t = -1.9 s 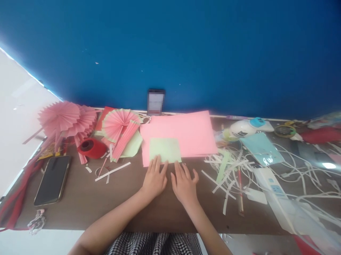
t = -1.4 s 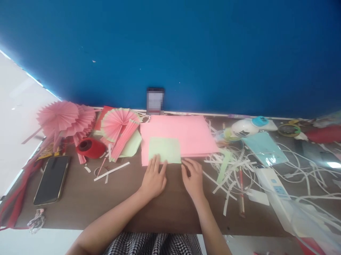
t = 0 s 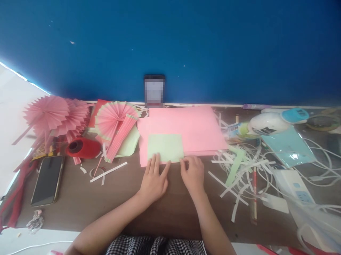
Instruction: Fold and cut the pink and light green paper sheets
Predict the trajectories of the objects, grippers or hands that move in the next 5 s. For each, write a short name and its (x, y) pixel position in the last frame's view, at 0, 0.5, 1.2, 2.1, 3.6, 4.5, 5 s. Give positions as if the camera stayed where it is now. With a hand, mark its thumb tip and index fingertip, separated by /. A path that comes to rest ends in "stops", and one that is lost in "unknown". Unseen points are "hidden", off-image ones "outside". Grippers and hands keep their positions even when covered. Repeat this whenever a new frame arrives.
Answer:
left hand: (164, 177)/(170, 161) (165, 177)/(171, 161) (165, 177)/(170, 161) (148, 164)/(155, 160) (148, 155)/(144, 157) (160, 171)/(164, 157) (160, 171)/(156, 155)
right hand: (183, 159)/(184, 163) (180, 168)/(177, 161) (186, 170)/(184, 161) (178, 168)/(176, 163) (168, 155)/(174, 159) (163, 172)/(161, 159) (179, 172)/(178, 158)

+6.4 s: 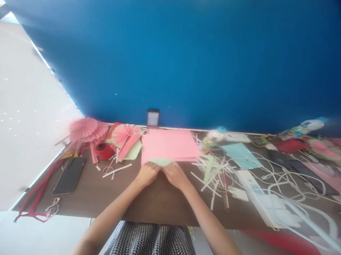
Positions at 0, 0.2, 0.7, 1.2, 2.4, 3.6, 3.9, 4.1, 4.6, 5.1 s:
light green paper sheet: (160, 163) (163, 170) (165, 178) (162, 185) (163, 181) (161, 180) (159, 188) (160, 188) (161, 189) (164, 192)
left hand: (157, 169)/(158, 171) (159, 171)/(161, 173) (158, 169)/(160, 172) (159, 172)/(162, 174) (162, 167)/(161, 174) (156, 166)/(158, 152) (155, 161)/(156, 156) (155, 161)/(156, 158) (156, 165)/(157, 159) (160, 169)/(161, 172)
right hand: (165, 169)/(162, 171) (168, 172)/(168, 178) (182, 179)/(175, 177) (166, 172)/(164, 174) (172, 171)/(168, 175) (168, 171)/(163, 165) (168, 174)/(167, 171) (167, 174)/(164, 167) (167, 172)/(163, 170) (164, 172)/(164, 177)

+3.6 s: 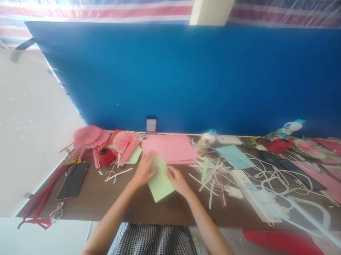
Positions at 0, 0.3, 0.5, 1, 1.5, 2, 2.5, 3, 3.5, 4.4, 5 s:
light green paper sheet: (160, 180) (159, 188) (160, 187) (161, 188) (164, 191) (153, 182) (157, 184) (163, 187) (168, 186) (158, 179) (158, 185)
left hand: (156, 167)/(157, 154) (154, 163)/(156, 159) (154, 163)/(156, 160) (155, 166)/(156, 161) (160, 169)/(160, 173) (148, 160)/(147, 164) (150, 164)/(151, 164) (151, 170)/(152, 174) (144, 164)/(147, 166) (152, 167)/(155, 163) (157, 168)/(158, 170)
right hand: (166, 171)/(162, 166) (167, 174)/(166, 171) (166, 174)/(163, 168) (166, 172)/(162, 171) (163, 172)/(163, 177) (175, 176)/(175, 181) (163, 171)/(161, 173) (167, 172)/(165, 175) (172, 171)/(170, 175) (172, 169)/(172, 164) (166, 170)/(161, 168)

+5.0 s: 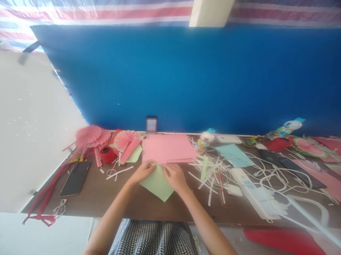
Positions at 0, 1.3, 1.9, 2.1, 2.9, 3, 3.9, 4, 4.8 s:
light green paper sheet: (158, 182) (152, 187) (153, 191) (154, 191) (156, 188) (157, 188) (157, 184) stops
right hand: (165, 167)/(161, 166) (164, 175)/(162, 173) (163, 166)/(161, 167) (163, 166)/(161, 166) (163, 164)/(162, 164) (162, 164)/(161, 164) stops

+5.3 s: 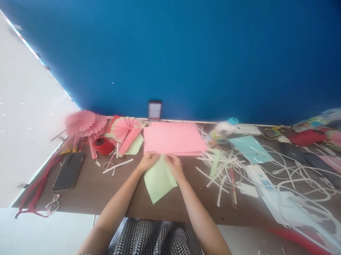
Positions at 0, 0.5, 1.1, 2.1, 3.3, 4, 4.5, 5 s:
light green paper sheet: (159, 180) (161, 168) stops
left hand: (160, 155)/(160, 159) (152, 150)/(155, 147) (156, 152)/(158, 154) (156, 152)/(156, 156) (155, 151)/(155, 154) (153, 151)/(149, 158) stops
right hand: (165, 156)/(164, 158) (173, 154)/(171, 153) (175, 153)/(172, 153) (174, 153)/(172, 153) (172, 154)/(171, 153) stops

